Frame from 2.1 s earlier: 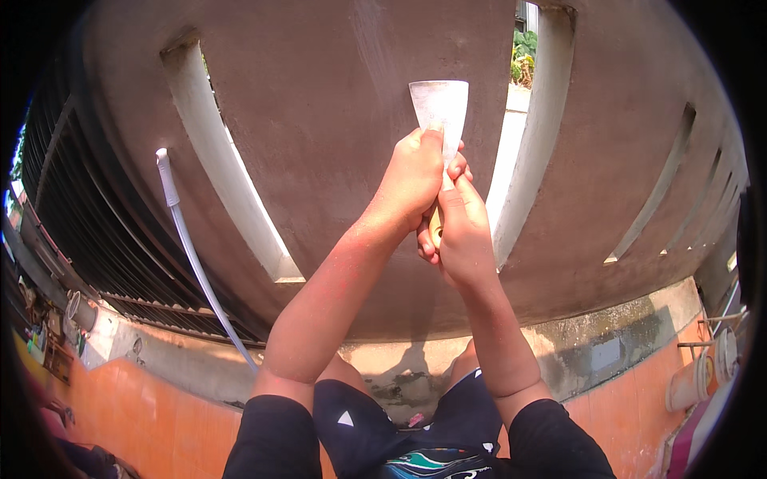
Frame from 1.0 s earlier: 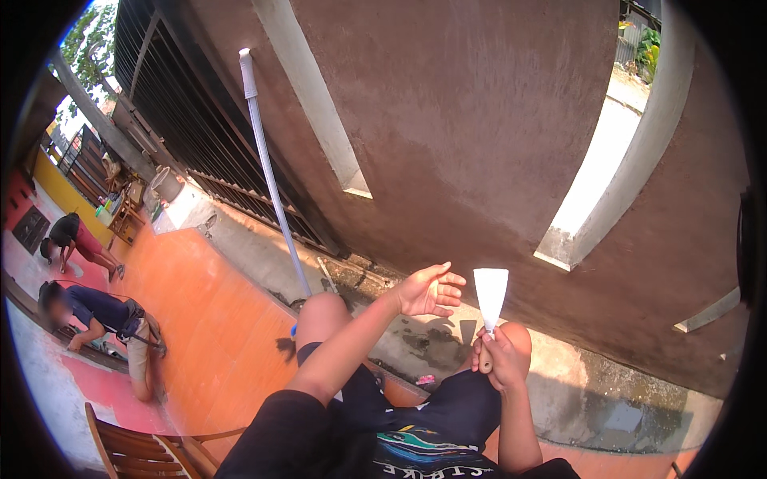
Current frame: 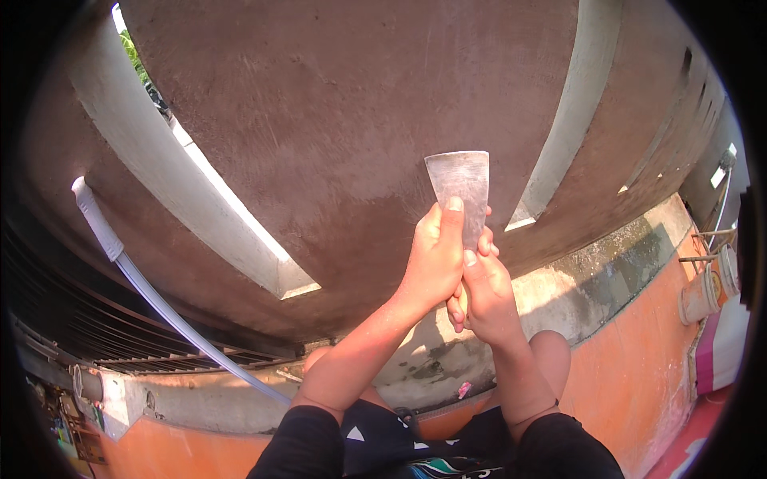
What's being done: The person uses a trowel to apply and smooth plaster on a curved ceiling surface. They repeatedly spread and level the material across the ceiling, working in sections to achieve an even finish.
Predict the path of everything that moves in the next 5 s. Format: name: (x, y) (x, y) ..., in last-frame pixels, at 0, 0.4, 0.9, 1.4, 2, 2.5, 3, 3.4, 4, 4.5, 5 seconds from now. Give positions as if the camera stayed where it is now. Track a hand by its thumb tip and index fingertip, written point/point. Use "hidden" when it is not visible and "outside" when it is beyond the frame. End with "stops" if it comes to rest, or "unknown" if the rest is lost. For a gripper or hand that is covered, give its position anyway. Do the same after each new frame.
metal putty knife with wooden handle: (463, 235) (474, 214) (474, 246) (467, 239) (470, 239) (465, 237) (468, 231) (477, 235) (466, 177) (471, 222) (470, 229)
left hand: (454, 196)/(480, 214) (466, 163)/(496, 187) (470, 217)/(499, 232) (463, 210)/(488, 229) (463, 211)/(493, 233) (465, 207)/(491, 230) (469, 190)/(492, 216) (478, 201)/(503, 227) (460, 149)/(494, 181) (462, 182)/(494, 213) (463, 196)/(495, 226)
right hand: (467, 253)/(454, 266) (481, 232)/(463, 235) (479, 272)/(462, 284) (470, 267)/(462, 283) (475, 275)/(464, 280) (470, 269)/(455, 282) (470, 249)/(456, 260) (480, 265)/(471, 277) (473, 222)/(461, 231) (472, 253)/(462, 262) (477, 268)/(463, 279)

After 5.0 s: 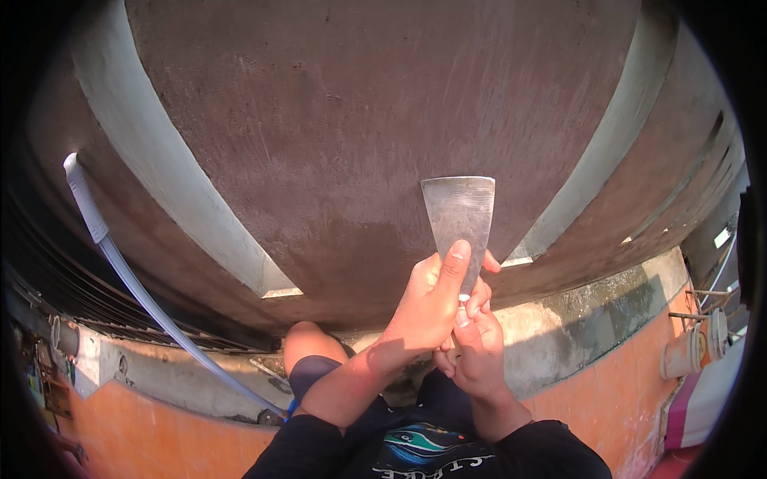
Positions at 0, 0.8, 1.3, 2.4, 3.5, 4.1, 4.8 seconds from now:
metal putty knife with wooden handle: (463, 272) (461, 254) (462, 266) (473, 231) (506, 216) (523, 194) (523, 180)
left hand: (461, 239)/(490, 272) (463, 210)/(491, 249) (464, 227)/(491, 262) (479, 194)/(502, 237) (569, 302)/(553, 272) (575, 231)/(550, 211) (572, 234)/(555, 206)
right hand: (462, 312)/(446, 320) (460, 291)/(443, 295) (459, 301)/(444, 303) (466, 279)/(454, 283) (505, 272)/(511, 230) (511, 294)/(526, 258) (508, 281)/(514, 228)

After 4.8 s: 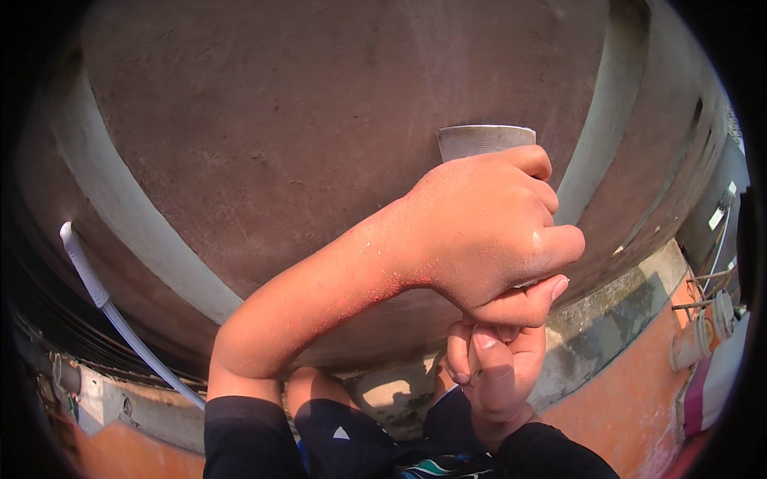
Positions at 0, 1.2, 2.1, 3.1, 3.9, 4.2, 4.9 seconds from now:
left hand: (542, 286)/(523, 261) (551, 296)/(528, 264) (544, 300)/(521, 266) (551, 295)/(525, 258) (551, 296)/(528, 256) (552, 303)/(529, 263) (557, 295)/(534, 260)
right hand: (482, 335)/(487, 281) (499, 334)/(492, 306) (493, 328)/(488, 315) (491, 337)/(492, 302) (499, 319)/(499, 313) (497, 325)/(503, 315) (500, 327)/(503, 312)

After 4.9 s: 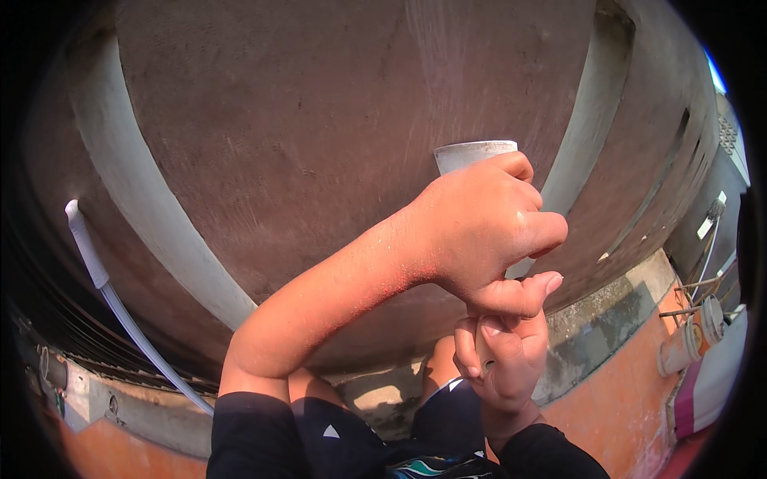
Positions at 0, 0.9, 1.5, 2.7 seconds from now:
metal putty knife with wooden handle: (485, 237) (497, 229) (500, 197) (512, 164)
left hand: (540, 280)/(518, 249) (549, 275)/(525, 248) (558, 240)/(537, 216) (582, 200)/(553, 177)
right hand: (489, 310)/(490, 297) (491, 309)/(498, 285) (503, 290)/(508, 250) (523, 262)/(519, 235)

